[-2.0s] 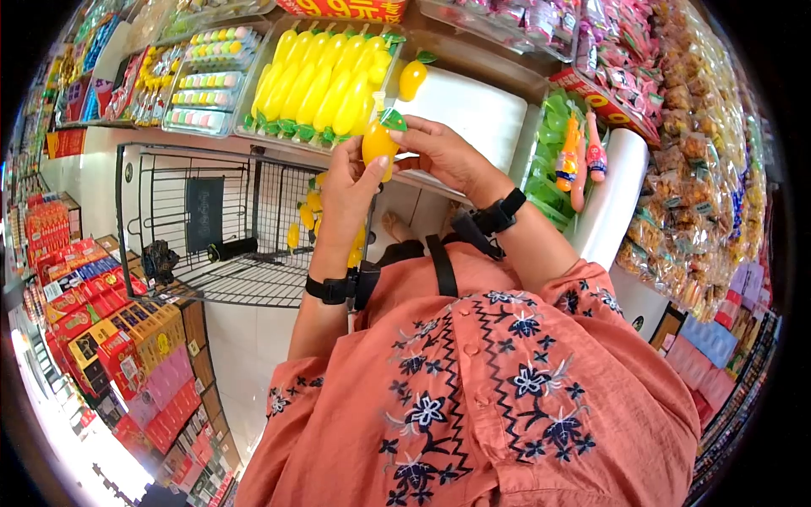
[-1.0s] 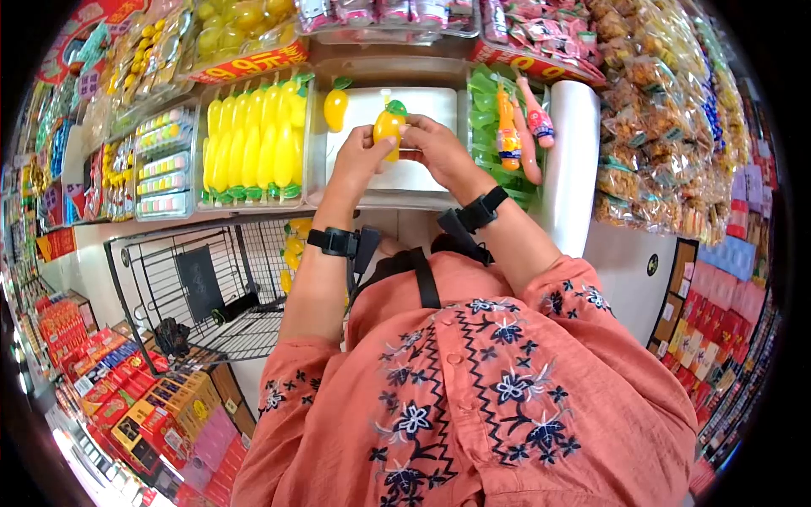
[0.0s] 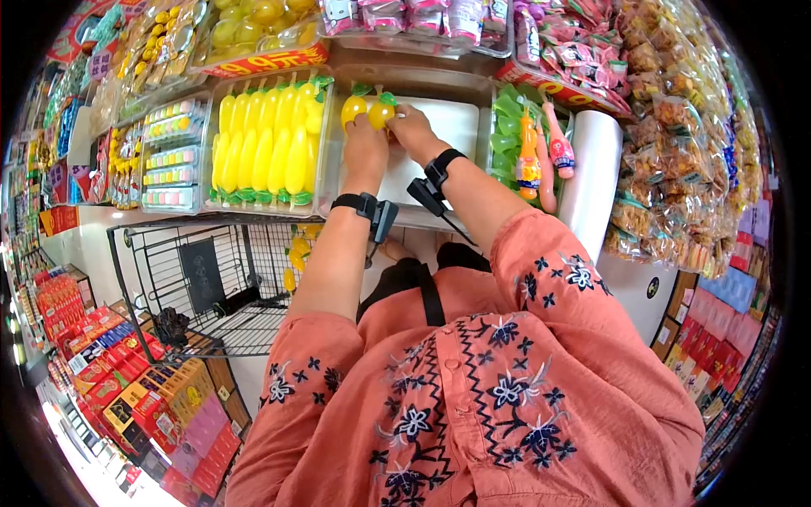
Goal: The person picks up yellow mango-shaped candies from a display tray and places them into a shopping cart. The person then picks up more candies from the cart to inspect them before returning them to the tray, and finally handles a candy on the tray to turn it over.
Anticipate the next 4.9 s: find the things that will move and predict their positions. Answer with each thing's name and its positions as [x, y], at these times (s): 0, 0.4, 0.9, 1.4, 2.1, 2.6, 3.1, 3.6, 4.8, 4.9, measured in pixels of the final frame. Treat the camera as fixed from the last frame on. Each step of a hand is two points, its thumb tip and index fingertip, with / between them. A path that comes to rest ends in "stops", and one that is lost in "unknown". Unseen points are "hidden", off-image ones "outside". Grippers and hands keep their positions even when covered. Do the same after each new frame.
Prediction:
yellow mango-shaped candy: hidden hidden hidden hidden hidden hidden [306, 289] [280, 292] [295, 263] [296, 263]
left hand: [381, 130]/[366, 116] [379, 129]/[362, 111] [376, 139]/[360, 126] [287, 200]/[280, 189] [325, 275]/[318, 279] [334, 264]/[323, 277] [298, 293]/[306, 284] [275, 300]/[281, 277] [281, 261]/[263, 254] [274, 264]/[264, 255]
right hand: [387, 122]/[387, 111] [384, 116]/[386, 106] [387, 121]/[391, 113] [398, 123]/[397, 118] [320, 277]/[321, 274] [322, 272]/[328, 271] [310, 273]/[315, 271] [273, 284]/[276, 273] [291, 276]/[289, 250] [293, 275]/[291, 247]

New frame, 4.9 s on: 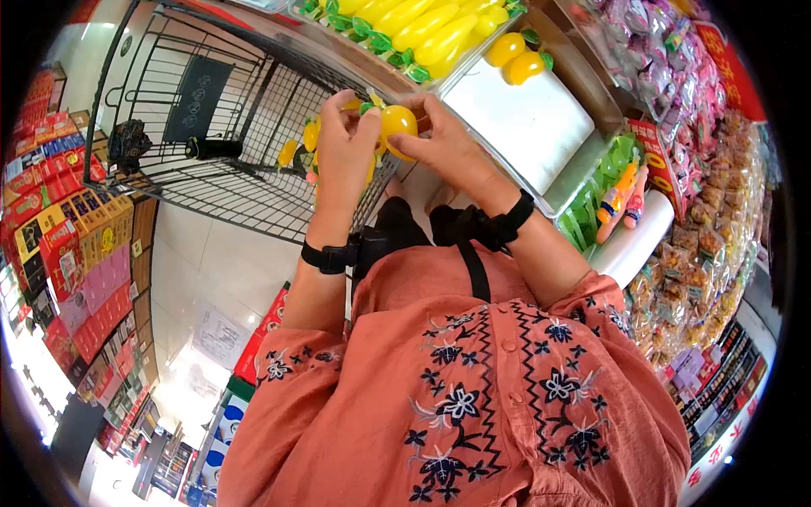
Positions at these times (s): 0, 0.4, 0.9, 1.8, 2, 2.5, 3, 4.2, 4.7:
yellow mango-shaped candy: [399, 129] [400, 133] [406, 135] [499, 105] [520, 108] [543, 119] [546, 128] [556, 142] [549, 134]
left hand: [374, 112]/[354, 96] [361, 111]/[369, 105] [412, 133]/[409, 111] [500, 80]/[502, 78] [525, 83]/[521, 81] [553, 125]/[542, 99] [554, 122]/[547, 107] [569, 136]/[563, 119] [562, 130]/[552, 110]
right hand: [393, 138]/[402, 109] [402, 128]/[398, 114] [424, 114]/[392, 114] [527, 110]/[511, 92] [553, 108]/[536, 93] [568, 101]/[559, 102] [579, 114]/[567, 103] [565, 111]/[566, 116] [565, 108]/[561, 103]

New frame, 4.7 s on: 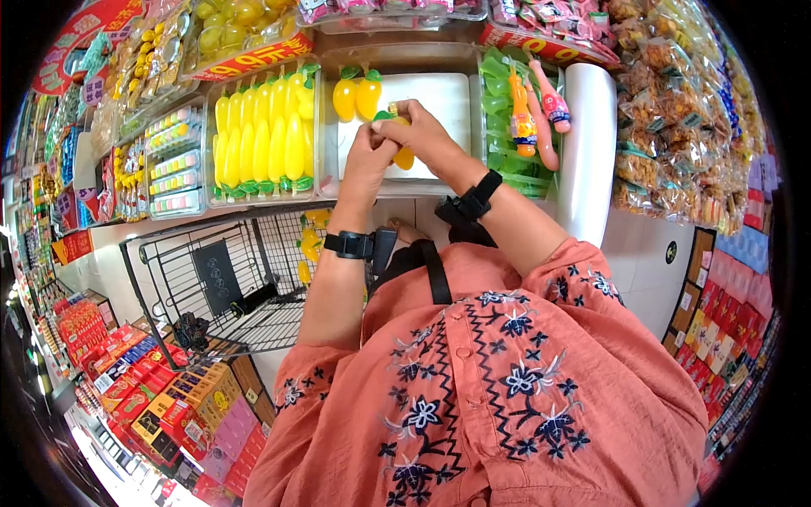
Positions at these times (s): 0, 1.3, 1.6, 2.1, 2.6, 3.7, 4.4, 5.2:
yellow mango-shaped candy: [400, 146] [394, 123] [398, 104] [397, 97] [393, 95] stops
left hand: [399, 137]/[389, 125] [393, 113]/[395, 111] [398, 95]/[394, 92] [394, 109]/[381, 98] [369, 114]/[351, 106] [329, 114]/[309, 109] [312, 269]/[313, 271] [329, 238]/[321, 250]
right hand: [378, 124]/[392, 110] [409, 99]/[402, 102] [406, 96]/[407, 89] [403, 95]/[407, 87] [398, 100]/[408, 94] [396, 84]/[402, 78] [316, 262]/[323, 262] [331, 249]/[336, 252]

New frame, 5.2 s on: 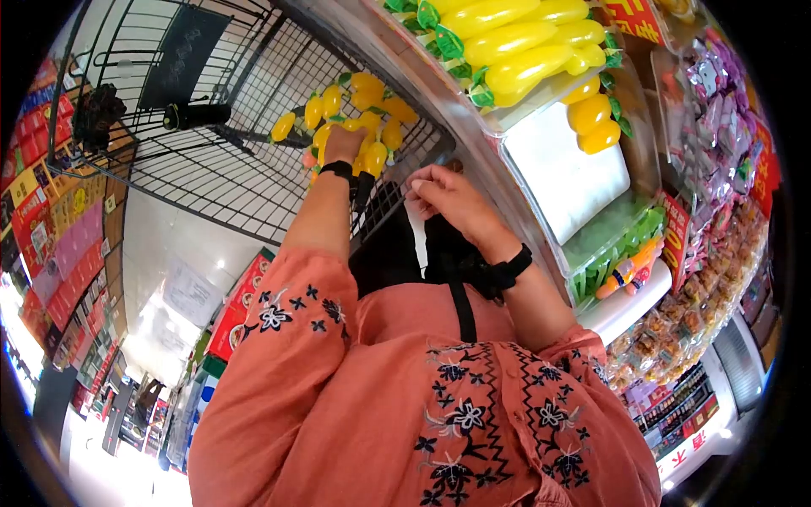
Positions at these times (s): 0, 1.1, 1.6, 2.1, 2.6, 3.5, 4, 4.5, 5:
yellow mango-shaped candy: hidden [655, 264] [673, 248] [667, 248] [658, 238] [621, 173] [618, 166] [612, 158] [607, 158]
left hand: [366, 130]/[336, 127] [648, 298]/[649, 229] [666, 276]/[669, 222] [664, 287]/[660, 229] [660, 282]/[653, 225] [617, 190]/[612, 166] [609, 178]/[617, 154] [609, 181]/[619, 160] [653, 193]/[651, 154]
right hand: [416, 183]/[409, 184] [688, 288]/[677, 239] [697, 280]/[693, 231] [699, 253]/[691, 231] [686, 239]/[677, 222] [630, 180]/[623, 166] [622, 172]/[618, 163] [601, 159]/[605, 156] [646, 200]/[640, 187]

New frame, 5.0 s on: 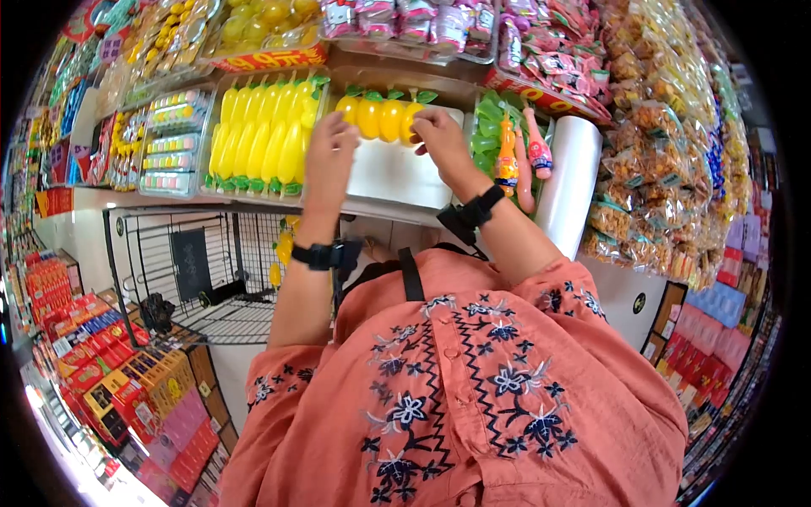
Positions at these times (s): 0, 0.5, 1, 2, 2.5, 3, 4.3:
yellow mango-shaped candy: hidden hidden hidden [298, 255] [275, 251] [287, 206] [397, 156]
left hand: [353, 130]/[341, 114] [251, 269]/[249, 267] [311, 268]/[302, 265] [283, 262]/[286, 252] [253, 266]/[258, 237] [287, 222]/[273, 199] [400, 158]/[395, 148]
right hand: [414, 120]/[414, 117] [301, 251]/[306, 252] [298, 261]/[305, 259] [289, 245]/[292, 242] [253, 219]/[249, 221] [304, 177]/[299, 173] [419, 145]/[410, 141]

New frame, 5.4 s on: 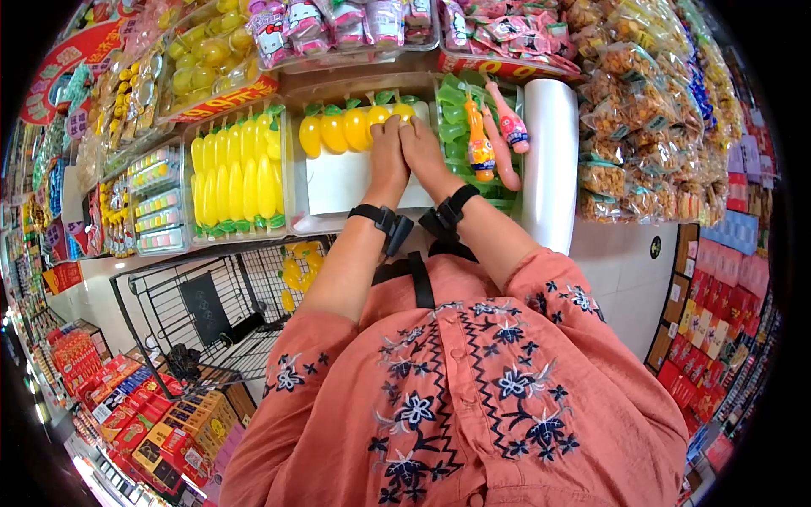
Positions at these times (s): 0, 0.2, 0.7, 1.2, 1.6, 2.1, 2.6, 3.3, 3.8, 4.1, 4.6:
yellow mango-shaped candy: hidden hidden hidden hidden hidden hidden hidden hidden [293, 291] [250, 291] [279, 226]
left hand: [406, 132]/[398, 116] [407, 136]/[400, 119] [403, 160]/[400, 142] [254, 227]/[263, 233] [290, 296]/[293, 295] [314, 300]/[310, 297] [330, 297]/[326, 291] [333, 295]/[326, 286] [307, 300]/[293, 294] [257, 304]/[240, 289] [262, 246]/[239, 222]
right hand: [405, 123]/[407, 122] [405, 123]/[407, 122] [401, 138]/[400, 139] [324, 228]/[331, 233] [311, 272]/[312, 272] [308, 277]/[313, 278] [309, 275]/[315, 277] [321, 271]/[325, 274] [296, 282]/[301, 284] [251, 265]/[262, 256] [296, 200]/[291, 202]

